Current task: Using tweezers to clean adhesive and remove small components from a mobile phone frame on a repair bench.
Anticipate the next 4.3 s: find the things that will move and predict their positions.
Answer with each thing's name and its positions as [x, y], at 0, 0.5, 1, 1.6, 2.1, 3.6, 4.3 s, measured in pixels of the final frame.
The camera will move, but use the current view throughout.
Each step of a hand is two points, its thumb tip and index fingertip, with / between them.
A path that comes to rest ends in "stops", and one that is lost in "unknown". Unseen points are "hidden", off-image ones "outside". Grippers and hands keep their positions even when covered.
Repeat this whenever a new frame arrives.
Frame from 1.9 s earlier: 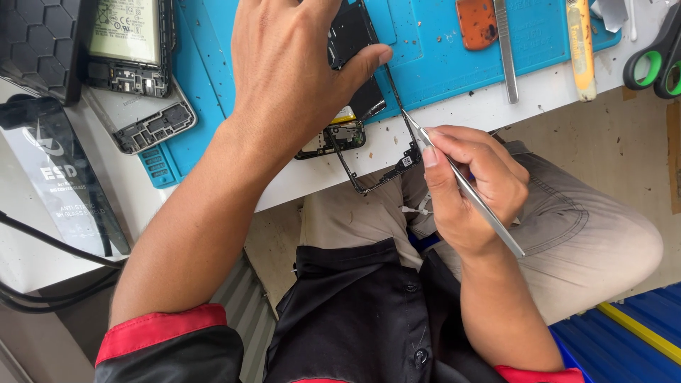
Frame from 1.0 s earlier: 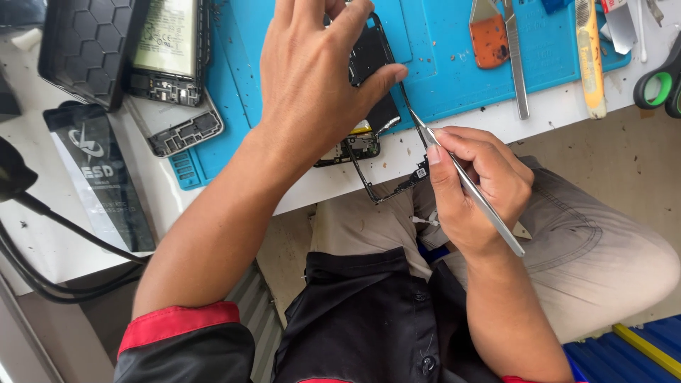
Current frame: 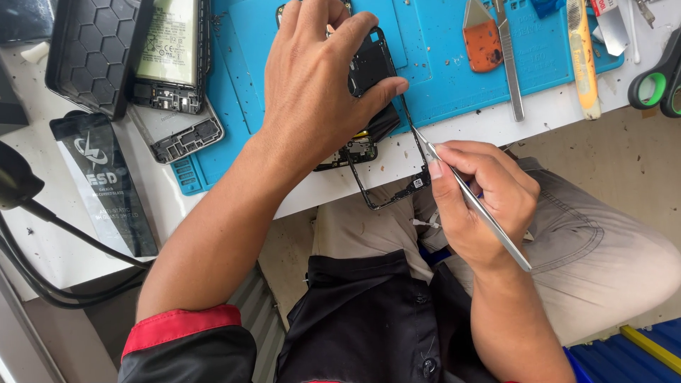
long metal tweezers: [470, 198] [463, 195] [454, 182] [465, 202] [454, 187] [474, 210] [503, 235]
right hand: [435, 160]/[439, 155] [430, 160]/[435, 152] [426, 151]/[429, 137] [435, 171]/[438, 158] [429, 155]/[431, 142] [438, 176]/[441, 169] [467, 198]/[463, 196]

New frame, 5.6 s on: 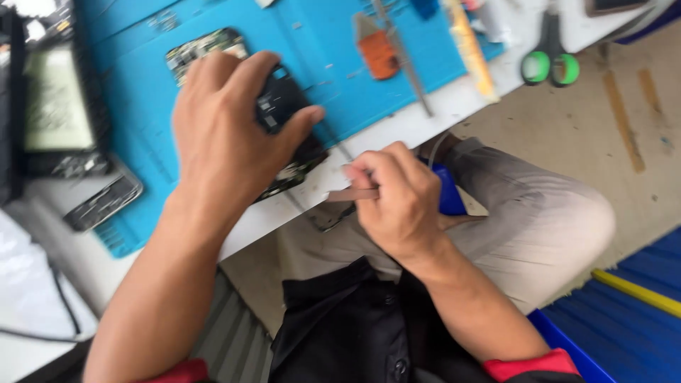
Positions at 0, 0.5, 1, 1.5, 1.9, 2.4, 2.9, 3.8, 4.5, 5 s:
long metal tweezers: [362, 193] [395, 179] [378, 195] [432, 209] [386, 209] [405, 224] [409, 229] [377, 196] [363, 169] [390, 199]
left hand: [320, 110]/[274, 64] [325, 109]/[274, 64] [326, 110]/[275, 62] [322, 107]/[276, 52] [324, 106]/[274, 61] [323, 108]/[278, 55] [321, 108]/[276, 50] [331, 114]/[280, 69] [333, 109]/[281, 65] [332, 109]/[279, 63]
right hand: [354, 164]/[359, 171] [376, 165]/[367, 153] [357, 163]/[364, 169] [396, 185]/[405, 202] [352, 211]/[366, 172] [358, 211]/[381, 179] [359, 209]/[378, 200] [351, 159]/[355, 163] [340, 141]/[339, 131] [363, 160]/[368, 173]

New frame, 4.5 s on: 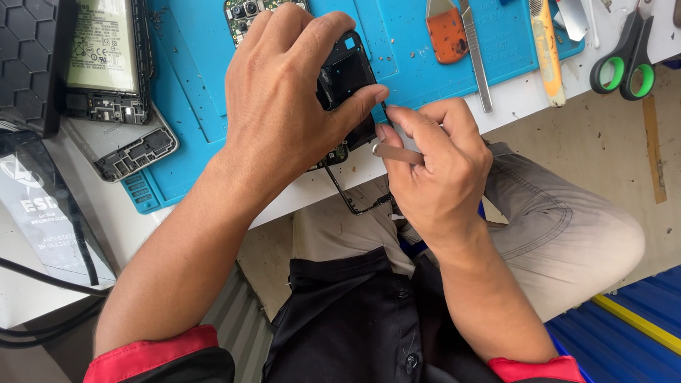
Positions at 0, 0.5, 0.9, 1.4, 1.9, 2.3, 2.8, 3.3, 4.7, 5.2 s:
black phone frame: [355, 128] [357, 125] [357, 123] [355, 126] [356, 125] [359, 124] [357, 137] [358, 144] [374, 150] [370, 148]
long metal tweezers: [409, 156] [440, 191] [456, 185] [439, 174] [449, 189] [467, 187] [524, 201] [533, 181] [487, 221] [492, 221]
left hand: [390, 87]/[347, 29] [388, 87]/[346, 27] [392, 81]/[357, 27] [372, 70]/[377, 53] [380, 81]/[402, 37] [376, 89]/[371, 77] [370, 93]/[367, 81] [377, 100]/[386, 77] [397, 113]/[405, 101] [394, 113]/[404, 103]
right hand: [388, 123]/[391, 112] [420, 145]/[418, 161] [421, 160]/[419, 146] [402, 160]/[405, 147] [405, 167]/[411, 159] [411, 170]/[415, 158] [542, 186]/[472, 168] [633, 196]/[523, 154] [444, 181]/[470, 181] [446, 175]/[471, 178]

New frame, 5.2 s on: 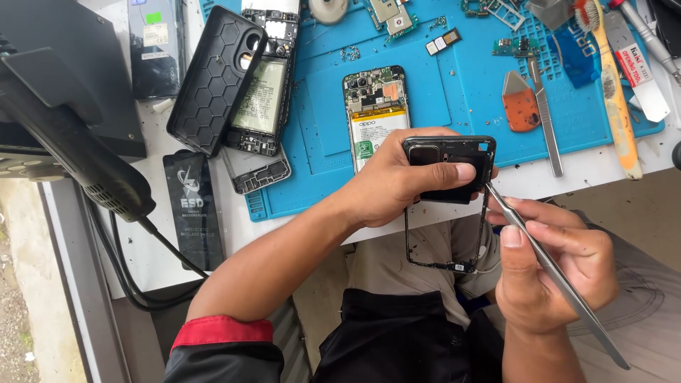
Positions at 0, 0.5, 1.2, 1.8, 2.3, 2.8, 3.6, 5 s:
left hand: [470, 171]/[479, 163] [475, 172]/[482, 165] [480, 175]/[476, 186] [480, 180]/[470, 189] [480, 181]/[465, 192] [479, 180]/[455, 194] [475, 166]/[480, 173] [472, 170]/[457, 179]

